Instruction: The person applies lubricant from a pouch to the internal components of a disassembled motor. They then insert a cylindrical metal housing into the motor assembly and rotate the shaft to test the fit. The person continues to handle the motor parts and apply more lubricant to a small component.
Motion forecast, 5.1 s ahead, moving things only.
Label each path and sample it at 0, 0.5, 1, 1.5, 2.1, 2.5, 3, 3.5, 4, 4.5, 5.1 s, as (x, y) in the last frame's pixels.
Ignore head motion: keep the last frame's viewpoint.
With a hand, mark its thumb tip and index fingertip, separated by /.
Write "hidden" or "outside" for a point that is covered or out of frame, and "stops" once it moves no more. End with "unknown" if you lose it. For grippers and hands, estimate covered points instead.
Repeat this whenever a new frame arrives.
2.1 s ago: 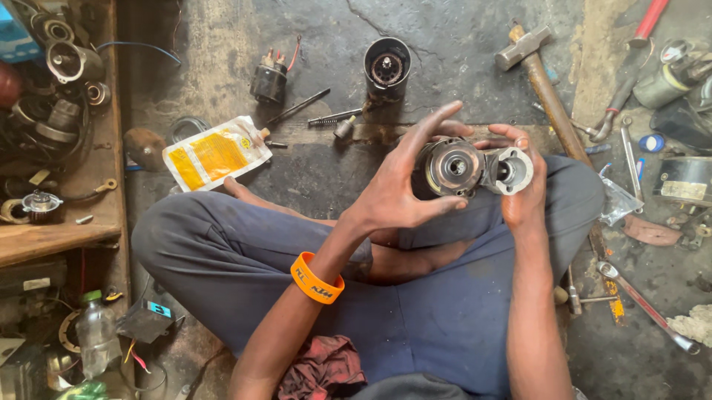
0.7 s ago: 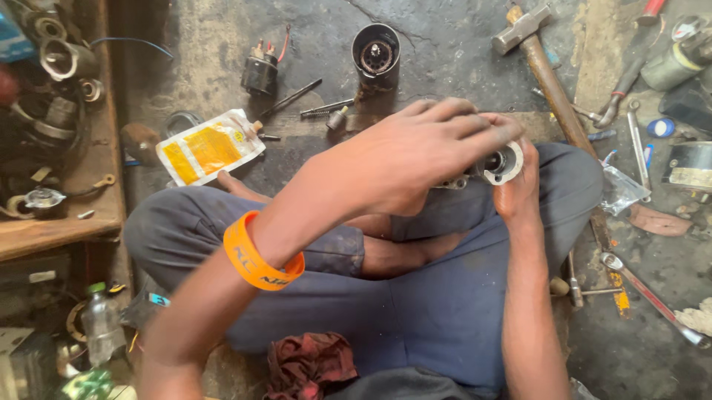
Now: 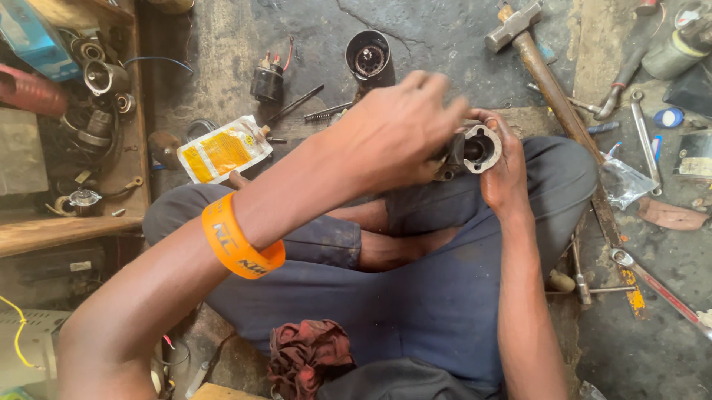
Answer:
left hand: (426, 158)/(445, 108) (389, 166)/(438, 106) (400, 157)/(446, 119) (395, 154)/(445, 117) (402, 173)/(453, 119) (401, 168)/(456, 118) (419, 139)/(428, 107) (424, 186)/(449, 119) (424, 185)/(449, 121) (423, 175)/(445, 103) (425, 192)/(452, 119)

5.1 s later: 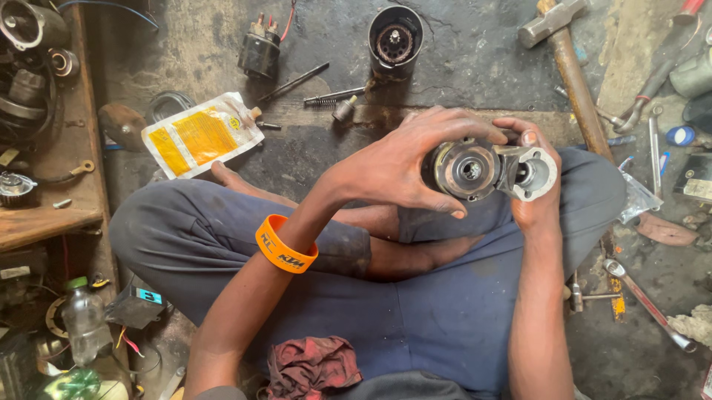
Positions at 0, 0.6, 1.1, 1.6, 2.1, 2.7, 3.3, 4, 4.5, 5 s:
silver starter motor drive housing with gear assembly: (487, 171) (487, 170) (486, 169) (484, 168) (469, 165) (469, 165) (472, 164) (472, 169) (468, 170) (466, 171)
right hand: (529, 131)/(498, 123) (529, 131)/(499, 123) (529, 130)/(500, 123) (525, 131)/(497, 122) (604, 140)/(552, 117) (360, 206)/(396, 43) (455, 142)/(458, 95) (470, 160)/(452, 122) (459, 165)/(443, 125) (464, 158)/(448, 122)

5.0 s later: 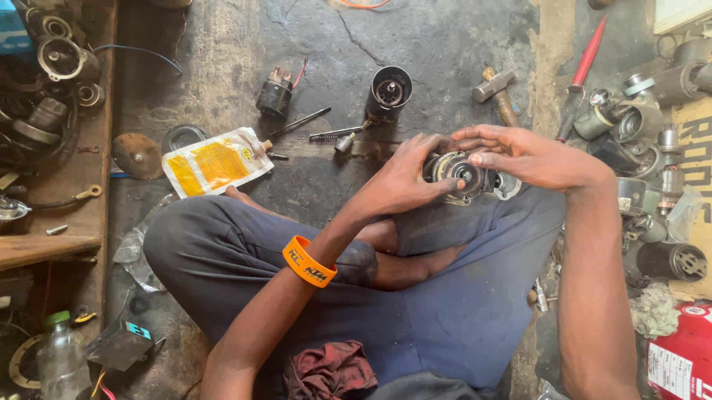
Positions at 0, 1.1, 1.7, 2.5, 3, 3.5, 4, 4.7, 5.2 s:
silver starter motor drive housing with gear assembly: (467, 177) (495, 193) stops
black cylindrical motor housing with armature: (388, 93) (388, 93) (388, 93) (387, 91) (376, 81) (456, 69) (664, 242) outside (679, 328)
left hand: (460, 188)/(450, 145) (264, 88)/(218, 50) (295, 100)/(263, 64) (406, 109)/(364, 50) (386, 65)/(359, 54) (422, 38)/(446, 48) (666, 249)/(598, 155) (710, 315)/(701, 283) (673, 264)/outside
right hand: (470, 162)/(450, 142) (480, 297)/(519, 268) (474, 328)/(498, 297) (559, 178)/(540, 171) (414, 87)/(395, 96) (461, 93)/(474, 14) (675, 311)/outside outside outside

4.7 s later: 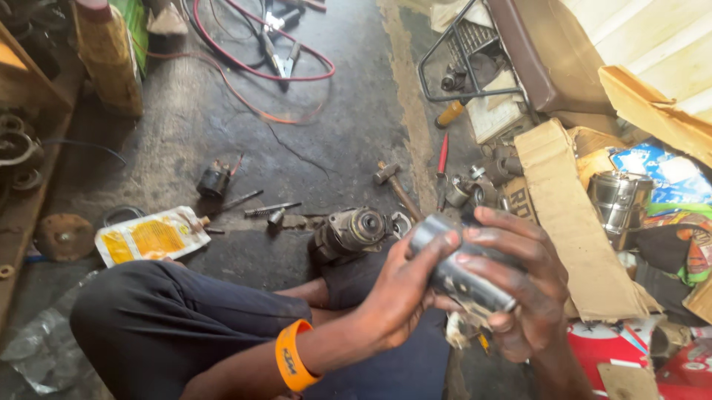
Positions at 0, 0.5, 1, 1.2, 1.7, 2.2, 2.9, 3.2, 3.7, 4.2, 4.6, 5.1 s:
silver starter motor drive housing with gear assembly: (367, 228) (367, 228) (367, 228) (367, 228) (367, 228) (367, 228) (367, 228) (367, 234) (349, 218) (352, 218) (344, 214) (334, 216)
black cylindrical motor housing with armature: (465, 270) (455, 261) (459, 280) (458, 266) (476, 275) (487, 310) (472, 322) (455, 344) (471, 349) (474, 319) (456, 228) (420, 187)
left hand: (447, 237)/(456, 231) (421, 215)/(458, 233) (428, 222)/(457, 227) (420, 214)/(449, 226) (433, 230)/(450, 236) (446, 248)/(477, 269) (430, 250)/(420, 205) (383, 237)/(384, 220) (381, 199)/(368, 186) (339, 182)/(327, 193) (321, 193)/(316, 211) (348, 223)/(338, 188)
right hand: (499, 308)/(471, 245) (459, 347)/(477, 270) (449, 311)/(471, 259) (465, 295)/(468, 235) (504, 278)/(480, 249) (462, 347)/(474, 286) (490, 349)/(489, 313) (476, 368)/(469, 322) (490, 367)/(482, 328) (493, 334)/(485, 296) (455, 244)/(451, 204) (416, 205)/(406, 170)

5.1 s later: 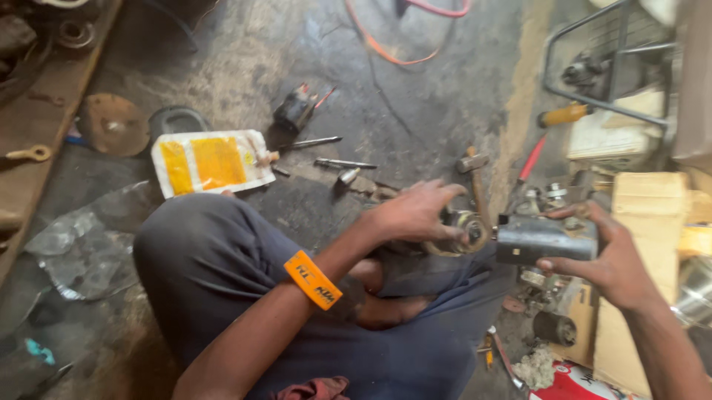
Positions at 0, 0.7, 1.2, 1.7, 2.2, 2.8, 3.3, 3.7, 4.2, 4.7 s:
silver starter motor drive housing with gear assembly: (458, 230) (458, 227) (459, 227) (457, 227) (455, 229) (457, 228) (461, 225) (458, 219) (454, 212) (455, 212)
black cylindrical motor housing with armature: (546, 241) (536, 235) (533, 230) (525, 228) (523, 233) (520, 235) (530, 231) (555, 226) (551, 219) (548, 221)
left hand: (462, 240)/(463, 189) (443, 250)/(469, 191) (440, 247)/(469, 194) (439, 243)/(467, 196) (438, 242)/(468, 196) (440, 243)/(470, 195) (445, 231)/(470, 194) (448, 227)/(473, 185) (461, 225)/(472, 188) (461, 224)/(474, 189)
right hand: (545, 267)/(553, 222) (537, 263)/(542, 213) (532, 258)/(537, 208) (524, 258)/(533, 208) (522, 262)/(529, 210) (524, 265)/(525, 213) (533, 261)/(532, 211) (557, 258)/(563, 203) (552, 249)/(558, 192) (548, 250)/(554, 201)

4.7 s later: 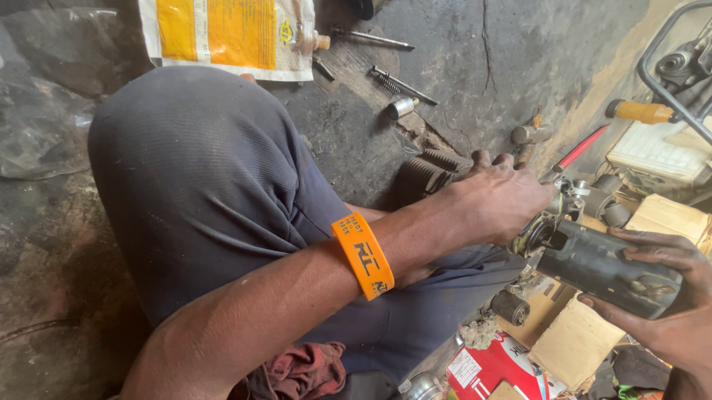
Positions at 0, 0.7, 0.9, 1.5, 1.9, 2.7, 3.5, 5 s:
silver starter motor drive housing with gear assembly: (533, 231) (538, 226) (527, 236) (515, 235) (492, 235) stops
black cylindrical motor housing with armature: (609, 270) (608, 265) (604, 264) (581, 265) (582, 266) (576, 259) (570, 260) (557, 269)
left hand: (509, 230)/(542, 195) (520, 248)/(536, 202) (537, 237)/(534, 209) (525, 233)/(533, 214) (490, 245)/(501, 236) (484, 233)/(514, 224) (511, 232)/(524, 218) (486, 232)/(509, 218)
right hand: (586, 297)/(632, 255) (585, 291)/(636, 251) (584, 289)/(627, 249) (571, 301)/(599, 250) (570, 298)/(600, 252) (565, 286)/(595, 242) (556, 291)/(590, 247) (537, 291)/(578, 257)

